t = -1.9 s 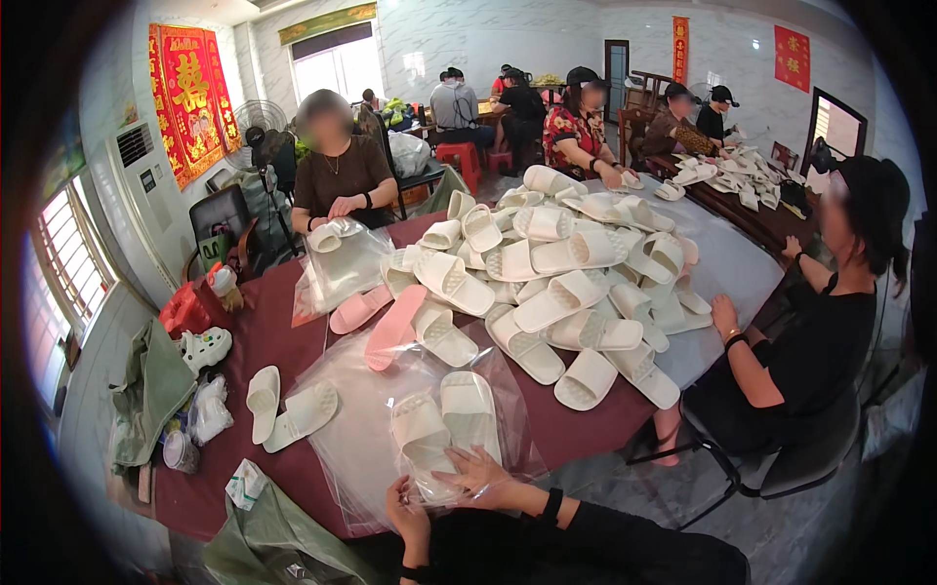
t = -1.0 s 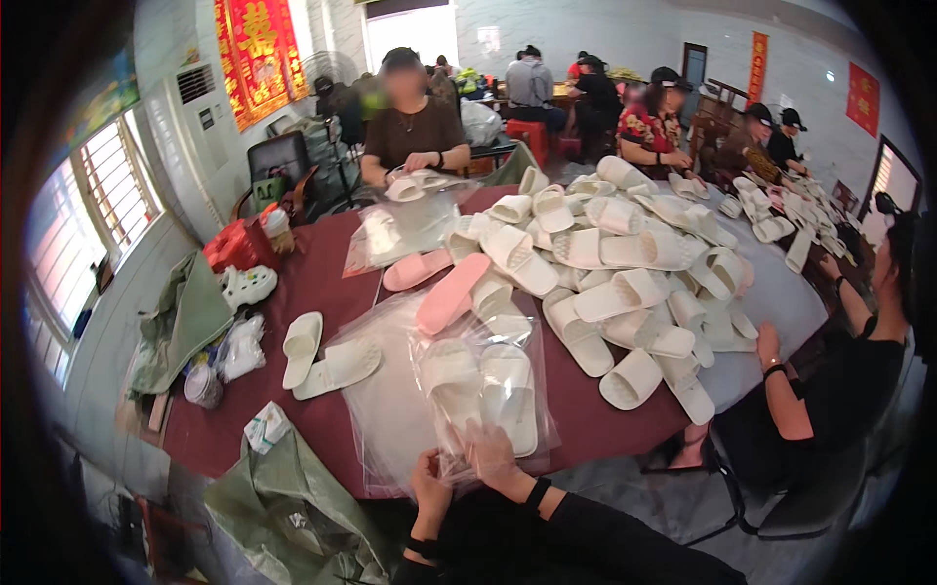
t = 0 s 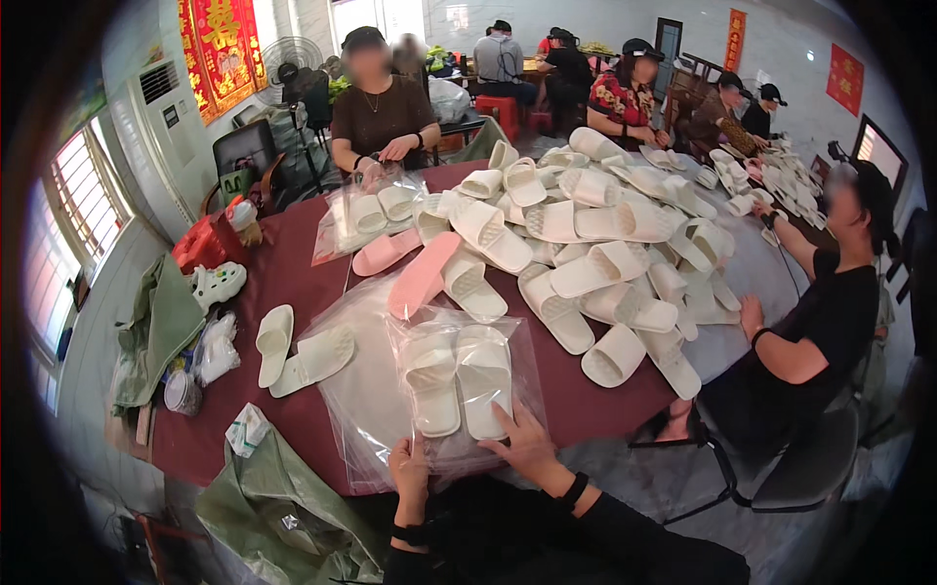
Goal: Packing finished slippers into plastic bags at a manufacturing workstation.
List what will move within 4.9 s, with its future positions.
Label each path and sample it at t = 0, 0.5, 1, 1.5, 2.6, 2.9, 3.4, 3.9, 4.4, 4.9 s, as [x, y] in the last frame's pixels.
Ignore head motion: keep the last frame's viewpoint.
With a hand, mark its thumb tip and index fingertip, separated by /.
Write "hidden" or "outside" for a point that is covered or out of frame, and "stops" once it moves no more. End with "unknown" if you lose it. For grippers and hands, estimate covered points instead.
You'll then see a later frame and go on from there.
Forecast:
white slipper: [432, 380] [432, 380] [432, 380] [432, 380] [432, 380] [432, 380] [432, 380] [432, 380] [443, 392] [481, 375]
white slipper: [485, 380] [484, 386] [488, 374] [484, 368] [479, 371] [471, 389] [478, 379] [477, 371] [493, 380] [496, 362]
clear plastic bag: [466, 388] [459, 393] [460, 388] [463, 389] [462, 393] [443, 399] [454, 395] [452, 394] [469, 392] [494, 377]
left hand: [418, 436]/[422, 442] [407, 442]/[414, 449] [407, 440]/[421, 450] [419, 444]/[438, 457] [439, 457]/[444, 468] [396, 449]/[408, 457] [398, 452]/[408, 463] [397, 450]/[409, 462] [443, 456]/[452, 452] [463, 478]/[458, 451]
right hand: [483, 443]/[498, 406] [493, 447]/[500, 411] [515, 429]/[506, 411] [500, 423]/[509, 419] [471, 419]/[458, 393] [490, 440]/[487, 410] [494, 436]/[497, 408] [479, 461]/[477, 438] [466, 466]/[465, 406] [515, 413]/[511, 388]

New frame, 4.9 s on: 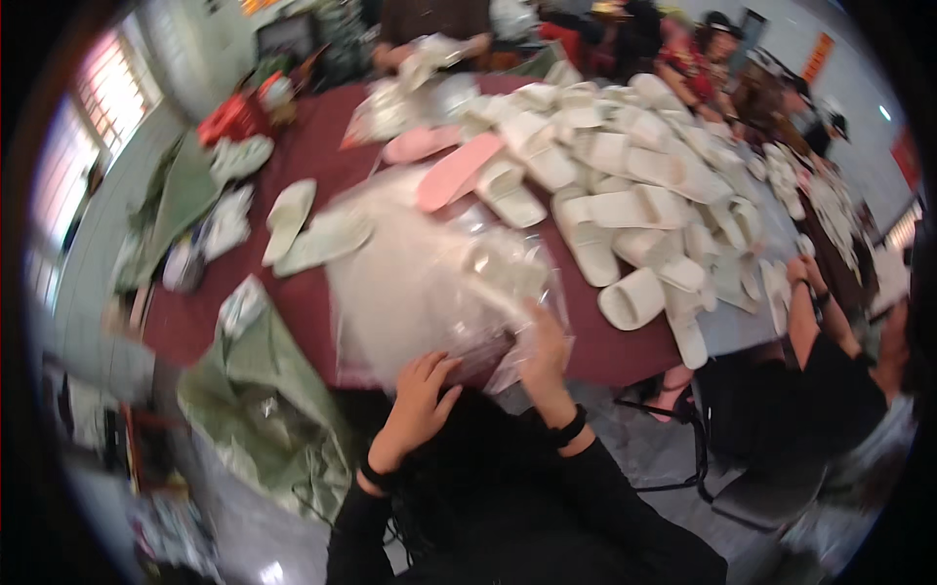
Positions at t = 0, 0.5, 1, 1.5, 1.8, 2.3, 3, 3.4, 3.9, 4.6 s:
white slipper: [495, 285] [439, 322] [317, 413] hidden hidden hidden hidden hidden hidden hidden
white slipper: [512, 275] [478, 261] [321, 389] [275, 432] [275, 432] hidden hidden hidden hidden hidden
clear plastic bag: [505, 292] [498, 276] [354, 395] [286, 422] stops
green woven sack: [266, 407] [266, 407] [272, 438] [278, 423] [273, 423] [257, 415] stops
white slipper: [635, 209] [635, 209] [635, 209] [635, 209] [635, 209] [635, 209] [635, 209] [629, 211] [653, 137] [661, 58]
white slipper: [669, 171] [669, 171] [669, 171] [669, 171] [669, 171] [669, 171] [669, 171] [669, 171] [662, 116] [613, 71]
left hand: [454, 392]/[454, 363] [459, 406]/[454, 376] [323, 446]/[304, 440] [321, 485]/[319, 488] [301, 485]/[299, 487] [384, 382]/[374, 369] [464, 349]/[453, 322] stops
right hand: [522, 333]/[524, 305] [557, 346]/[545, 321] [408, 417]/[400, 402] [300, 461]/[302, 411] [323, 455]/[311, 416] [453, 350]/[459, 319] [665, 231]/[676, 210] [674, 195]/[675, 182] [678, 162]/[682, 159] [631, 109]/[632, 109]

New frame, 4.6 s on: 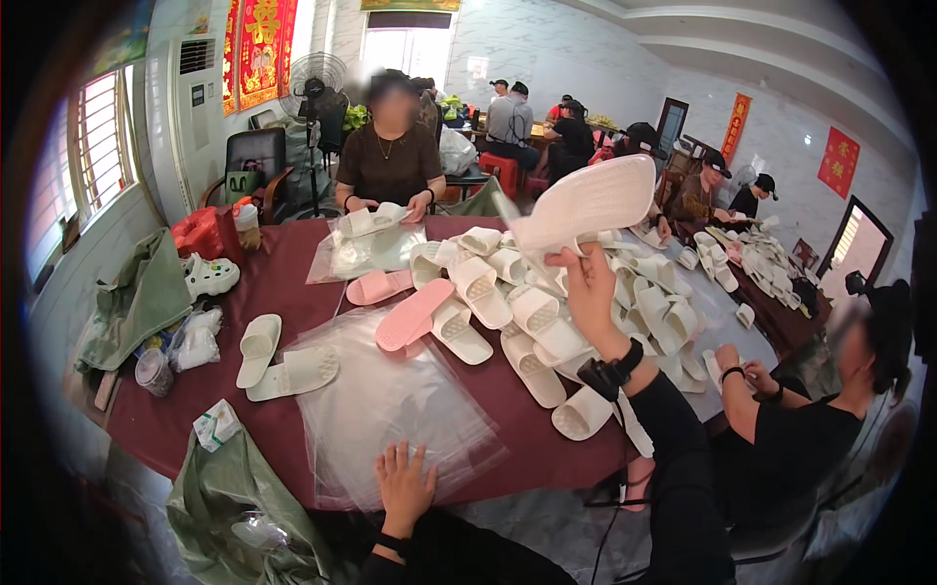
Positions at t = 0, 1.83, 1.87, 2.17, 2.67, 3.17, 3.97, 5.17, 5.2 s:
white slipper: [589, 202] [411, 337] [409, 340] [415, 366] [438, 424] [457, 443] [452, 440] stops
white slipper: [549, 227] [413, 399] stops
left hand: [434, 470]/[421, 448] [434, 468]/[420, 445] [433, 469]/[420, 446] [437, 471]/[424, 448] [440, 469]/[425, 452] [441, 470]/[423, 450] [438, 466]/[419, 446] [408, 470]/[406, 451] [405, 471]/[404, 451]
right hand: [565, 252]/[566, 251] [432, 344]/[423, 346] [430, 342]/[420, 344] [421, 364]/[431, 368] [441, 425]/[448, 424] [463, 458]/[462, 466] [465, 439]/[465, 438] [510, 381]/[507, 368] [494, 389]/[490, 377]

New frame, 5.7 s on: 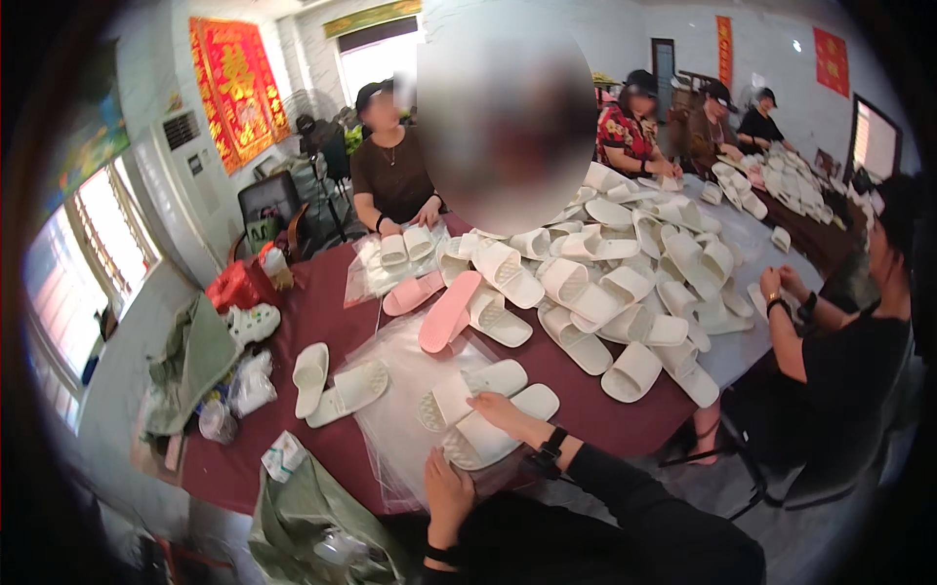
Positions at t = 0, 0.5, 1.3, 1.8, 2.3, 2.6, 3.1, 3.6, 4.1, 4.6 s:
white slipper: [501, 427] [512, 440] hidden hidden [468, 427] [468, 427] [468, 427] hidden hidden hidden
white slipper: [471, 393] [517, 407] hidden hidden [495, 379] [495, 379] [495, 379] hidden hidden hidden
left hand: [465, 471]/[443, 449] [481, 458]/[471, 442] [484, 436]/[466, 421] [480, 431]/[473, 424] [496, 494]/[491, 480] [496, 567]/[501, 549] [511, 519]/[523, 522] [716, 512]/[711, 521] unknown
right hand: [467, 397]/[470, 399] [509, 409]/[486, 412] [531, 463]/[493, 445] [486, 443]/[461, 422] [549, 447]/[539, 427] [490, 490]/[479, 474] [508, 491]/[500, 481] [698, 504]/[687, 509] outside unknown

